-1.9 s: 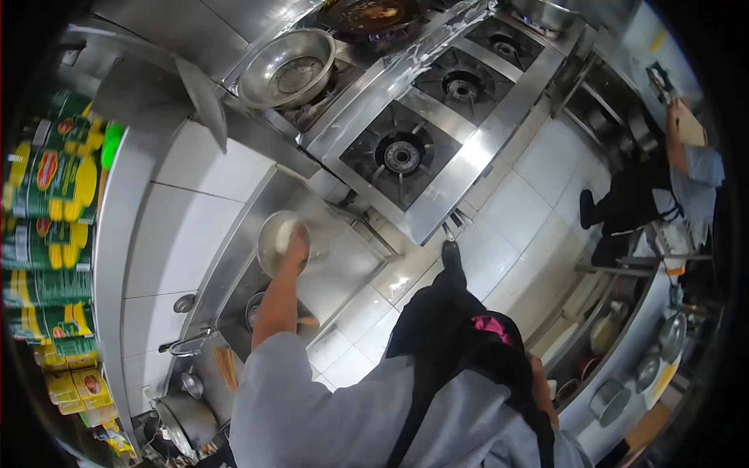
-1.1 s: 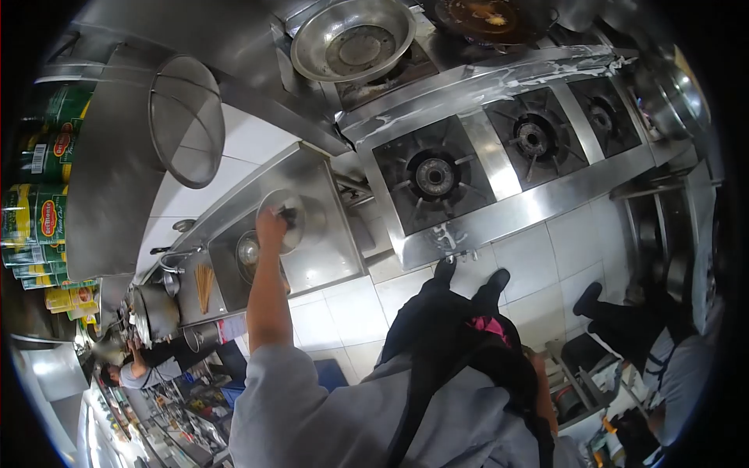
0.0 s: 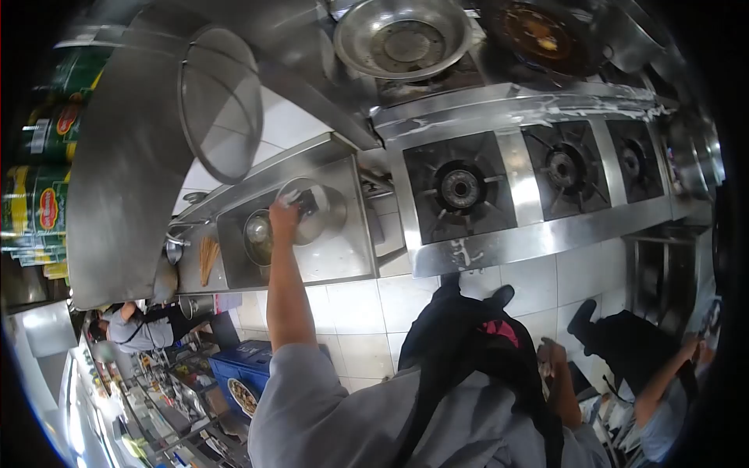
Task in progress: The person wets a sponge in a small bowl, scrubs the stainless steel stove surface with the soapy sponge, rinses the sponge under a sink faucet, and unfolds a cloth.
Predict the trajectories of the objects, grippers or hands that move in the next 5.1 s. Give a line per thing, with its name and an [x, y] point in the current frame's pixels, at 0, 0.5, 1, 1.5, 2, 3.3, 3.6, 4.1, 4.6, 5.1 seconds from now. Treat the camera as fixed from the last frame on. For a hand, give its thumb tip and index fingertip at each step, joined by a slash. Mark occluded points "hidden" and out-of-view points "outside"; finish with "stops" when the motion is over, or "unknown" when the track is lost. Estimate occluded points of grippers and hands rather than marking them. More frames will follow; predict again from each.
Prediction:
soapy sponge: [295, 200] [356, 162] [520, 164] [529, 160] [523, 139] [520, 169] [514, 127] [506, 136] [513, 161] [417, 137]
brown cloth: [545, 355] [545, 346] [539, 381] [549, 374] [596, 260] [595, 219] stops
left hand: [294, 201]/[289, 191] [363, 169]/[359, 149] [524, 178]/[529, 165] [524, 162]/[532, 155] [524, 158]/[530, 151] [521, 173]/[526, 161] [521, 144]/[521, 135] [515, 152]/[515, 142] [520, 166]/[518, 148] [424, 150]/[441, 134]
right hand: [547, 339]/[541, 337] [552, 329]/[545, 331] [545, 368]/[541, 364] [558, 360]/[552, 357] [603, 252]/[602, 256] [589, 216]/[597, 216] stops

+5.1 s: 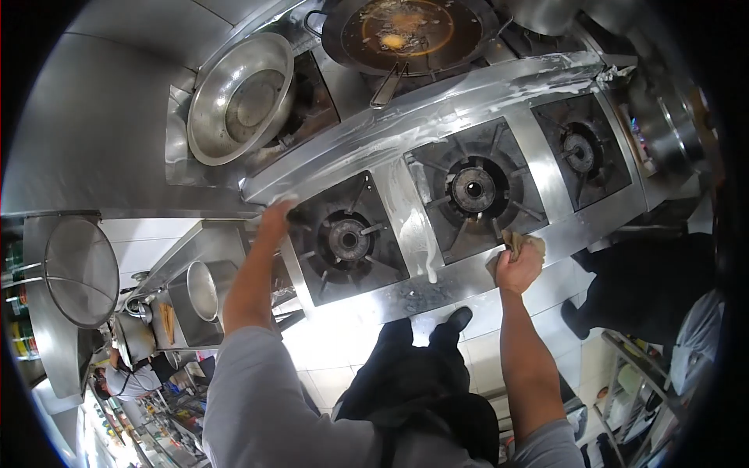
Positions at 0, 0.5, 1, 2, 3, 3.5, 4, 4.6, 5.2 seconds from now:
soapy sponge: [284, 201] [273, 215] [273, 228] [328, 327] [403, 288] [315, 321] [299, 299] [270, 216] [221, 237]
left hand: [296, 211]/[310, 190] [279, 234]/[285, 214] [283, 258]/[285, 237] [340, 338]/[337, 314] [402, 309]/[401, 287] [316, 328]/[316, 313] [305, 309]/[306, 294] [279, 237]/[279, 221] [225, 250]/[224, 229]

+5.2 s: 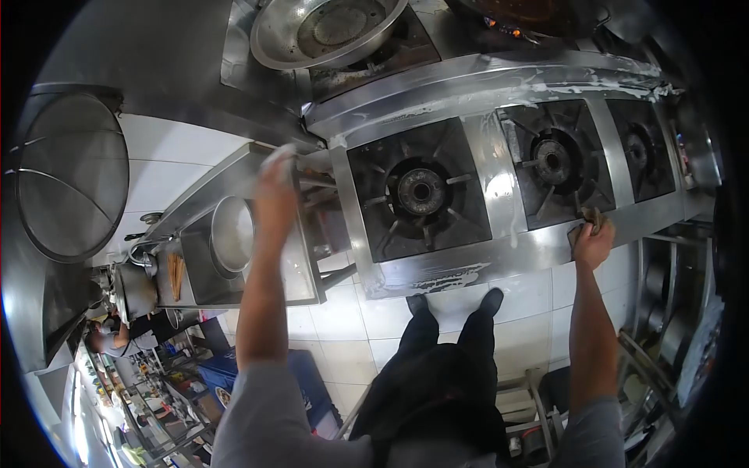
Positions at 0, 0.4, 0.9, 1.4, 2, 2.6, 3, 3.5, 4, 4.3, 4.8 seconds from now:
soapy sponge: [281, 159] [241, 210] [304, 170] [520, 225] [585, 229] [470, 268] [648, 219] [622, 137] [617, 141] [610, 114] [606, 111]
brown cloth: [589, 222] [590, 222] [599, 224] [601, 227] [594, 368] [617, 367] [655, 309] [713, 259] [716, 250] stops
left hand: [282, 178]/[288, 149] [240, 211]/[237, 208] [318, 178]/[315, 154] [517, 245]/[533, 220] [595, 245]/[597, 223] [478, 274]/[473, 251] [644, 239]/[653, 220] [624, 162]/[627, 147] [621, 172]/[623, 158] [616, 137]/[616, 123] [612, 135]/[614, 119]
right hand: [592, 218]/[601, 217] [592, 219]/[605, 216] [595, 221]/[604, 221] [597, 226]/[605, 225] [610, 357]/[603, 350] [629, 353]/[621, 353] [667, 300]/[661, 292] [718, 255]/[717, 259] unknown

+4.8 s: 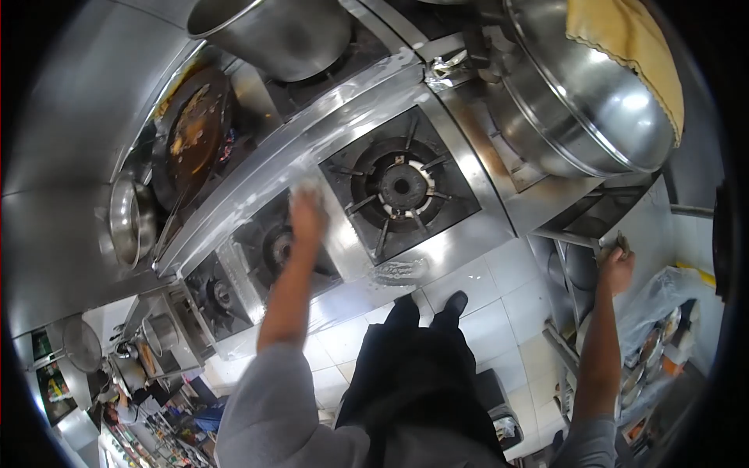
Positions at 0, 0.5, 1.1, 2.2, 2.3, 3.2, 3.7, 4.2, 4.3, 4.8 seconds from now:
soapy sponge: [305, 190] [339, 140] [460, 133] [494, 186] [494, 226] [466, 230] [498, 226] [400, 262] [419, 248] [396, 273]
left hand: [322, 209]/[324, 187] [349, 150]/[355, 132] [464, 139]/[464, 129] [501, 204]/[500, 181] [494, 242]/[498, 218] [467, 252]/[470, 230] [499, 246]/[501, 222] [415, 271]/[402, 255] [431, 260]/[418, 245] [397, 292]/[395, 273]

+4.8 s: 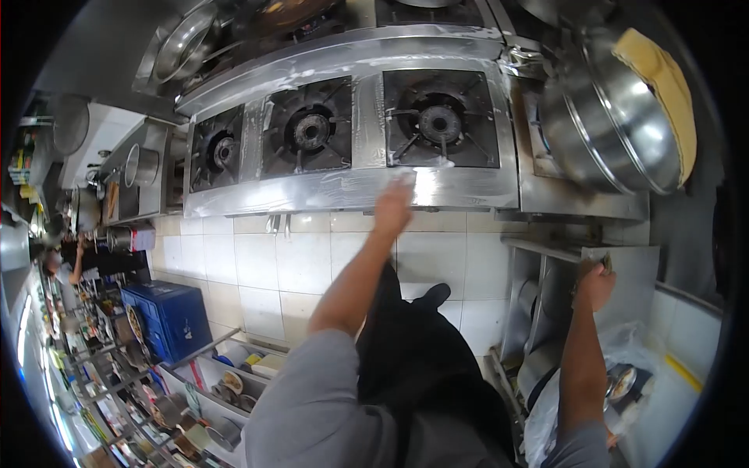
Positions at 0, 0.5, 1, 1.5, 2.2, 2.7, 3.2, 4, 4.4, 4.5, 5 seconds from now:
soapy sponge: [404, 181] [347, 174] [235, 188] [233, 190] [199, 191] [208, 198] [183, 188] [190, 121] [145, 166] [126, 159] [127, 151]
brown cloth: [600, 266] [597, 273] [509, 306] [412, 329] [411, 295] [355, 289] [342, 298] [321, 292] [331, 296] [336, 300] [335, 301]
left hand: [396, 201]/[404, 179] [351, 195]/[349, 171] [249, 200]/[239, 184] [238, 204]/[232, 187] [204, 198]/[202, 186] [209, 212]/[209, 198] [183, 198]/[186, 184] [190, 140]/[193, 126] [146, 175]/[147, 163] [130, 163]/[130, 154] [131, 151]/[131, 147]
right hand: [602, 261]/[607, 269] [598, 265]/[601, 271] [481, 348]/[487, 351] [411, 314]/[417, 316] [411, 281]/[407, 284] [356, 273]/[357, 276] [342, 287]/[345, 285] [322, 278]/[326, 282] [331, 288]/[334, 286] [338, 290]/[339, 289] [335, 291]/[339, 290]

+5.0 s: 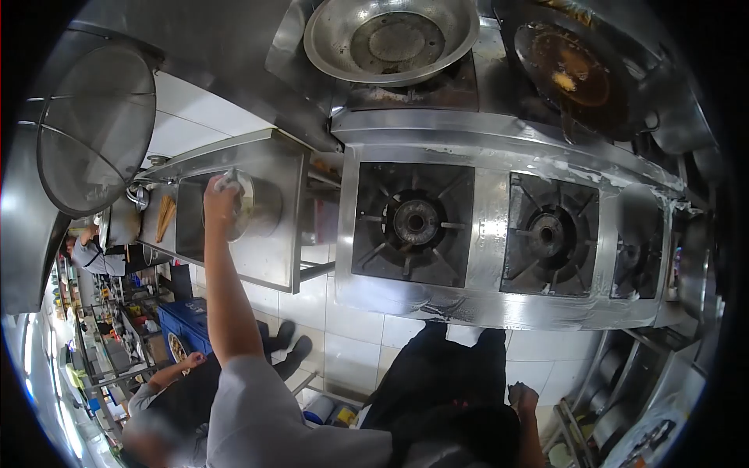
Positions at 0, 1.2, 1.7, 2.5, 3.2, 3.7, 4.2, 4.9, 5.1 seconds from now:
soapy sponge: [228, 183] [338, 135] [354, 139] [508, 140] [468, 157] [457, 156] [384, 153] [342, 214] [344, 191]
brown cloth: [515, 394] [533, 403] [536, 399] [535, 404] [536, 398] [524, 394] [522, 396] [523, 388] [521, 388]
left hand: [239, 184]/[234, 174] [364, 135]/[345, 130] [382, 132]/[366, 131] [511, 142]/[490, 127] [446, 168]/[466, 160] [431, 169]/[452, 161] [366, 166]/[385, 160] [342, 228]/[349, 210] [345, 211]/[352, 197]
right hand: [517, 386]/[517, 383] [537, 392]/[533, 391] [541, 389]/[537, 386] [542, 391]/[537, 394] [542, 387]/[537, 386] [530, 383]/[525, 382] [526, 385]/[524, 383] [527, 379]/[525, 375] [523, 379]/[523, 374]

